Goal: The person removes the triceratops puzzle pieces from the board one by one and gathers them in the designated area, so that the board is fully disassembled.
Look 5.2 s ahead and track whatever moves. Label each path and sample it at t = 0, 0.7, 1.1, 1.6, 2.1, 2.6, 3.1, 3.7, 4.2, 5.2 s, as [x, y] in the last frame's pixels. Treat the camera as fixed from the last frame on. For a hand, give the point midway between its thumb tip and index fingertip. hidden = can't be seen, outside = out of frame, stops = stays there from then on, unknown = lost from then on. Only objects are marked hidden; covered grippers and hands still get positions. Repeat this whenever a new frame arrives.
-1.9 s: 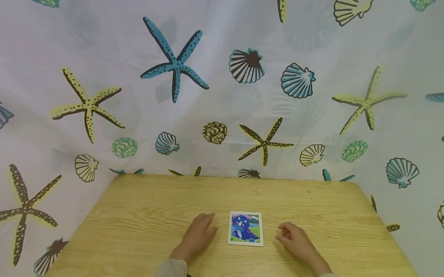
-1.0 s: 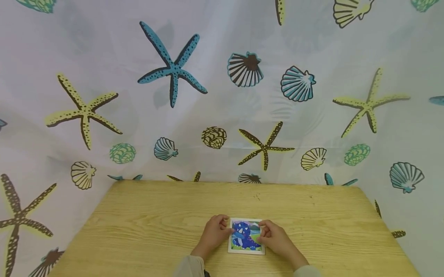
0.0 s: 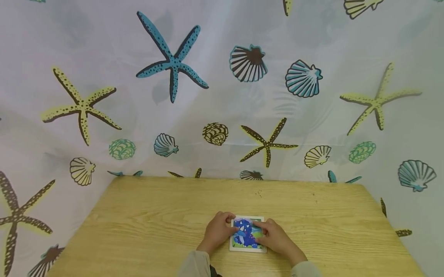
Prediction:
blue and lilac corner puzzle piece: [239, 223] [238, 223] [238, 223] [239, 221] [231, 223] [210, 222] [197, 221] stops
left hand: [224, 215] [224, 215] [224, 214] [223, 211] [216, 209] [198, 208] [186, 208] [184, 209] [185, 208] [227, 214]

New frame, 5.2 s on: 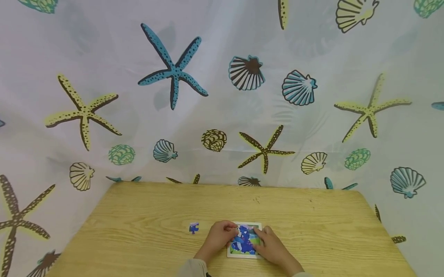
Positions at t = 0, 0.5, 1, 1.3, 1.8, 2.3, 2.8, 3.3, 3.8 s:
blue dinosaur head puzzle piece: [244, 229] [244, 229] [244, 229] [245, 229] [244, 228] [244, 228] [243, 227] [217, 222] [209, 224]
left hand: [225, 220] [227, 221] [227, 222] [227, 222] [227, 222] [226, 220] [224, 218] [201, 213] [194, 215]

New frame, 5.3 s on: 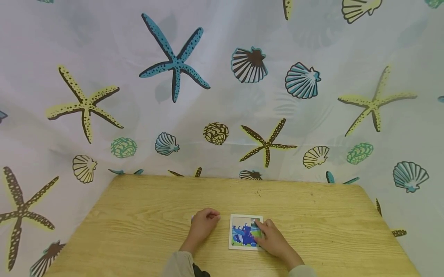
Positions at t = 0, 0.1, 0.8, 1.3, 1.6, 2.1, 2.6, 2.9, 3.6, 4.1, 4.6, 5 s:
teal mountain corner puzzle piece: [254, 222] [254, 222] [254, 222] [254, 222] [254, 222] [254, 222] [254, 222] [256, 224] [256, 223] [253, 219] [230, 216] [224, 217]
left hand: [209, 207] [214, 209] [235, 212] [237, 214] [238, 215] [238, 216] [238, 217] [238, 215] [238, 213] [234, 210] [213, 208] [207, 209]

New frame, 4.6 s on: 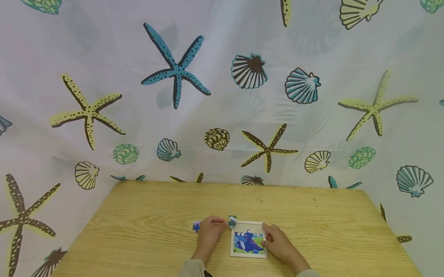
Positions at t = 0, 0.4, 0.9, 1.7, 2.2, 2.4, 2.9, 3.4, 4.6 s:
left hand: [215, 214] [209, 214] [208, 214] [224, 221] [227, 226] stops

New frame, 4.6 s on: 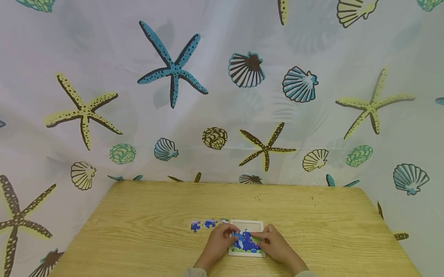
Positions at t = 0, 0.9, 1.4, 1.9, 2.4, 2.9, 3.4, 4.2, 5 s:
light blue edge puzzle piece: [239, 236] [210, 238] [196, 239] stops
left hand: [225, 224] [199, 223] [186, 226] [186, 224] [189, 223] [211, 227] [229, 225] stops

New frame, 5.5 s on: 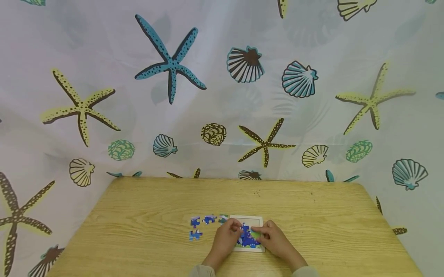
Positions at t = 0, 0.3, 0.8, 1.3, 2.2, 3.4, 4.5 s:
dark blue puzzle piece: [245, 230] [242, 230] [220, 228] [210, 233] stops
left hand: [229, 220] [227, 219] [206, 216] [198, 219] [198, 218] [239, 223] [239, 222]

